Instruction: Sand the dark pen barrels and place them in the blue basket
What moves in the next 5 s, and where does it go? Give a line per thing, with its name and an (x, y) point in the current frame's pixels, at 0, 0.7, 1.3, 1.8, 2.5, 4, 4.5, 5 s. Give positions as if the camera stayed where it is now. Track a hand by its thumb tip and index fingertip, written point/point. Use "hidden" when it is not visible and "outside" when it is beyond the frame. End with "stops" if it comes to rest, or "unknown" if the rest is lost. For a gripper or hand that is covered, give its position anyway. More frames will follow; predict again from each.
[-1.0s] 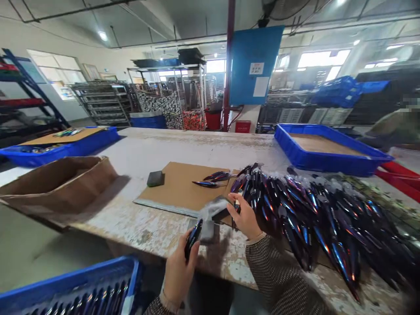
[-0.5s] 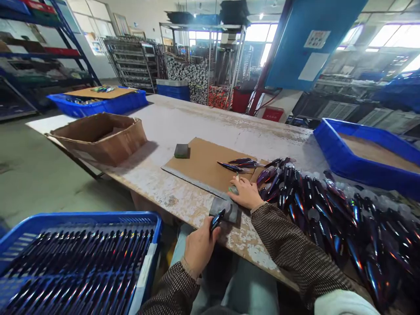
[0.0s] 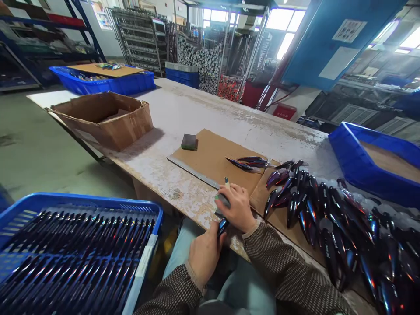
dark glossy pen barrel: (222, 227) (222, 225) (224, 222) (224, 218) (225, 222) (228, 230) (228, 228) (230, 234)
grey and green sanding sponge: (223, 200) (223, 200) (238, 191) (233, 191) (236, 191) (240, 192) (235, 196) (230, 205)
left hand: (221, 234)/(218, 229) (221, 234)/(219, 228) (219, 233)/(217, 224) (221, 233)/(217, 223) (221, 234)/(218, 225) (228, 220)/(233, 237) (230, 224)/(231, 238) (230, 225)/(230, 240)
right hand: (219, 198)/(220, 193) (223, 197)/(222, 192) (232, 190)/(231, 185) (230, 195)/(230, 194) (232, 192)/(232, 190) (231, 194)/(234, 193) (230, 198)/(233, 195) (227, 199)/(230, 196)

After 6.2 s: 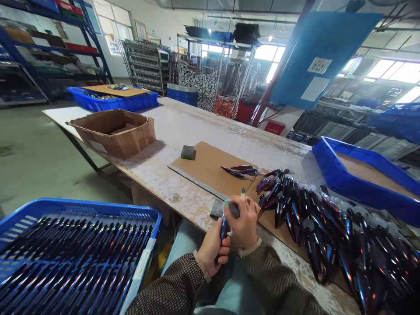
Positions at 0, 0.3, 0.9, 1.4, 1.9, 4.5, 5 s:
dark glossy pen barrel: (224, 228) (227, 232) (225, 229) (231, 228) (232, 228) hidden hidden
grey and green sanding sponge: (232, 208) (245, 194) (253, 212) (262, 221) (268, 223) hidden hidden
left hand: (222, 216)/(227, 235) (226, 219)/(232, 238) (227, 225)/(227, 235) (233, 231)/(229, 238) (233, 231)/(232, 236) (8, 297)/outside outside
right hand: (229, 201)/(230, 198) (244, 187)/(245, 186) (246, 203)/(243, 201) (252, 213)/(248, 211) (259, 215)/(255, 212) unknown

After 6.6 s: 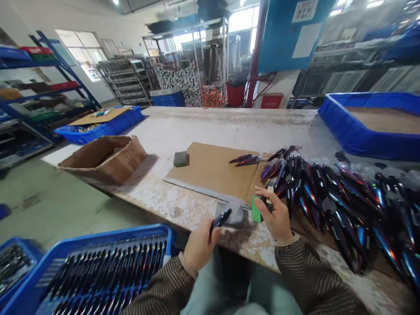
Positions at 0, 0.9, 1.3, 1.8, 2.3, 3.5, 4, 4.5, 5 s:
dark glossy pen barrel: (220, 220) (225, 237) (226, 236) (226, 232) (225, 235) (226, 232) (222, 239) (226, 253) (225, 253)
grey and green sanding sponge: (259, 207) (228, 207) (223, 208) (226, 203) (233, 203) (228, 200) (231, 205) (222, 221) (228, 208)
left hand: (216, 227)/(217, 224) (225, 250)/(223, 245) (225, 249)/(224, 247) (226, 248)/(223, 247) (224, 245)/(221, 245) (226, 245)/(223, 243) (223, 242)/(221, 252) (220, 241)/(233, 254) (220, 237)/(234, 256)
right hand: (257, 200)/(256, 195) (220, 204)/(221, 202) (220, 206)/(220, 203) (220, 206)/(220, 204) (227, 198)/(228, 197) (225, 202)/(227, 201) (225, 201)/(226, 200) (218, 211)/(219, 209) (222, 208)/(223, 207)

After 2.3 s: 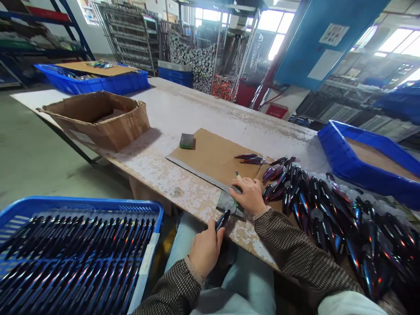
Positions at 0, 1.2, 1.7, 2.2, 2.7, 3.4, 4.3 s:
dark glossy pen barrel: (223, 220) (224, 218) (224, 223) (225, 236) (225, 236) (230, 232) (238, 242)
grey and green sanding sponge: (236, 192) (231, 189) (232, 194) (225, 207) (232, 196) (240, 199) (257, 209)
left hand: (220, 229)/(216, 228) (223, 229)/(218, 227) (224, 225)/(219, 234) (219, 224)/(230, 238) (220, 221)/(230, 239) (225, 222)/(234, 244) (237, 236)/(234, 246)
right hand: (231, 187)/(231, 186) (228, 191)/(230, 190) (227, 189)/(228, 189) (223, 196)/(223, 195) (225, 195)/(226, 194) (234, 196)/(234, 196) (250, 200)/(247, 202)

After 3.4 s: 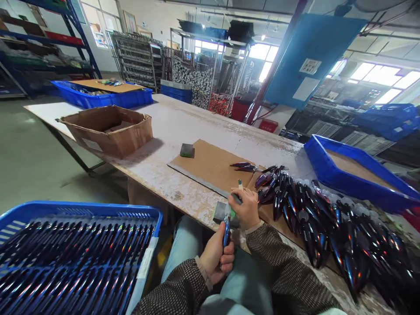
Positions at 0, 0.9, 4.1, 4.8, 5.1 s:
dark glossy pen barrel: (226, 232) (233, 239) (27, 236) hidden hidden
dark glossy pen barrel: (241, 164) (241, 164) (241, 164) (250, 168) (243, 168)
grey and green sanding sponge: (235, 202) (250, 210) (254, 211) (276, 199) (278, 201)
left hand: (222, 223)/(230, 243) (233, 232)/(231, 246) (37, 226)/(40, 226) (251, 171)/(253, 163) (241, 171)/(242, 165)
right hand: (230, 199)/(230, 199) (244, 202)/(241, 204) (253, 198)/(252, 199) (291, 192)/(277, 189) (292, 192)/(278, 189)

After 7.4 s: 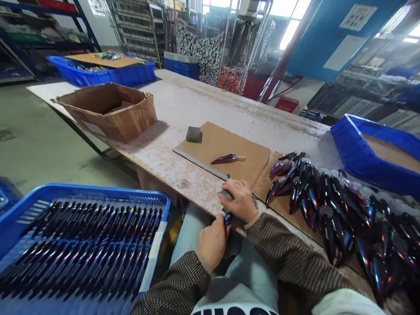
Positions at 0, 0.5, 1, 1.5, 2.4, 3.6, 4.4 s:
dark glossy pen barrel: (227, 220) (228, 221) (228, 214) (229, 218) (231, 223) (236, 230) (241, 228)
grey and green sanding sponge: (226, 196) (237, 203) (233, 190) (236, 191) (242, 184) (244, 192) (262, 217)
left hand: (227, 227)/(222, 226) (227, 227)/(225, 215) (228, 226)/(225, 217) (227, 227)/(224, 218) (231, 215)/(231, 232) (231, 215)/(235, 236) (237, 220)/(236, 231)
right hand: (222, 194)/(223, 191) (231, 198)/(231, 196) (230, 190)/(232, 192) (230, 189)/(232, 190) (231, 188)/(232, 190) (238, 191)/(237, 192) (255, 201)/(251, 200)

